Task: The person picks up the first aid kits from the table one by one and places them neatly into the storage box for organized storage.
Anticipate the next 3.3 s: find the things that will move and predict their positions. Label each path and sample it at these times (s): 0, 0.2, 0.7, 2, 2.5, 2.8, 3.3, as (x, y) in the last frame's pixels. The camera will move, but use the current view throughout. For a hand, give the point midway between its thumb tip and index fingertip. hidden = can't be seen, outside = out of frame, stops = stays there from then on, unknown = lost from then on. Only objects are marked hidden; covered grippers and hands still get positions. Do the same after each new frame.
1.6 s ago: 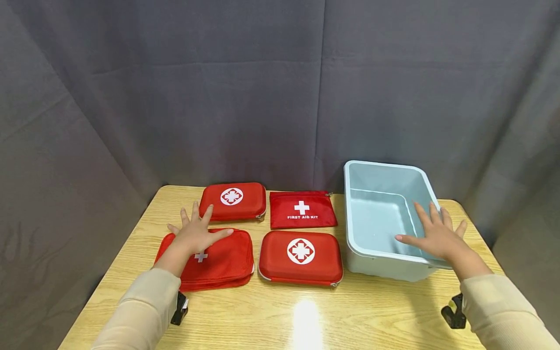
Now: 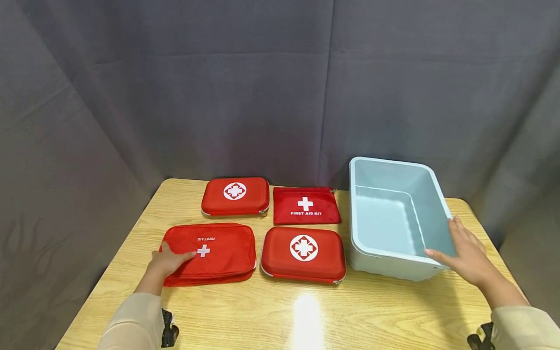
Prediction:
large soft red first aid bag: (210, 254) (209, 254) (209, 253) (209, 251) (219, 234) (225, 222) (237, 202)
left hand: (185, 244) (181, 246) (179, 252) (175, 253) unknown

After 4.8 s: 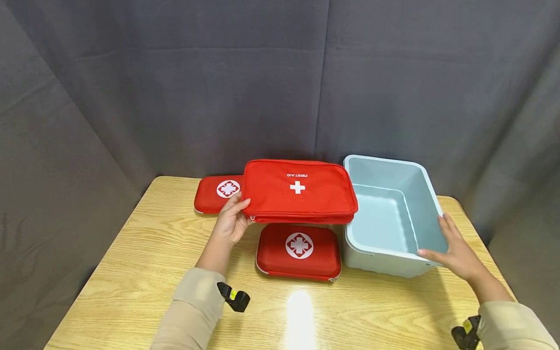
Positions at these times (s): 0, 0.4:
large soft red first aid bag: (299, 192) (313, 189)
left hand: (252, 195) (265, 187)

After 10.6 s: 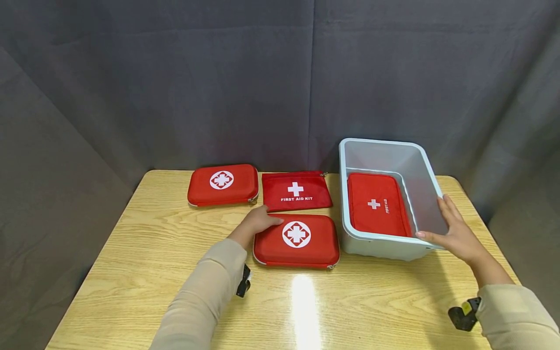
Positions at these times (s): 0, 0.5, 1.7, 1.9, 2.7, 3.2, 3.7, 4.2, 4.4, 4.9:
red hard-shell first aid case: (296, 240) (298, 239) (296, 250) (296, 251) (290, 229) (299, 209) (302, 193) (311, 179) (317, 175) (333, 169)
left hand: (277, 211) (278, 216) (271, 234) (269, 235) (261, 217) (266, 208) (269, 199) (276, 191) (282, 189) (295, 186)

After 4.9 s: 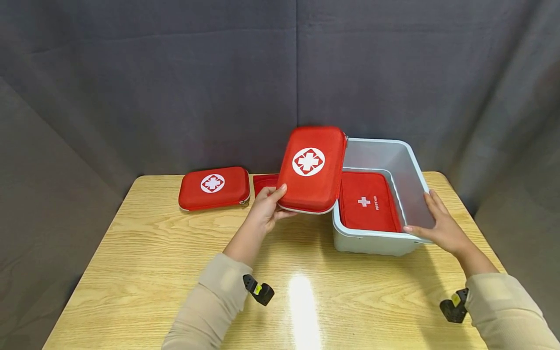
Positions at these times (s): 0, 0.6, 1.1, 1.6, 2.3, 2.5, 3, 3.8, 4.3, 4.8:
red hard-shell first aid case: (311, 169) (339, 169) (353, 169) (357, 172) (370, 172) (374, 173) (378, 177) (378, 187) (377, 194) (374, 199)
left hand: (285, 187) (311, 187) (325, 186) (331, 187) (345, 186) (349, 188) (354, 190) (360, 192) (357, 196) (365, 192)

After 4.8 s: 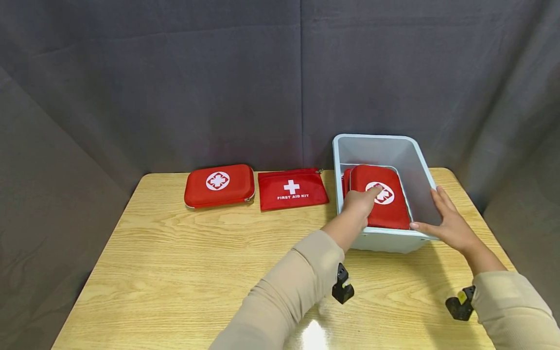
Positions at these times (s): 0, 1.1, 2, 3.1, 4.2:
left hand: (370, 189) (321, 175) (285, 190) (263, 200) (268, 204)

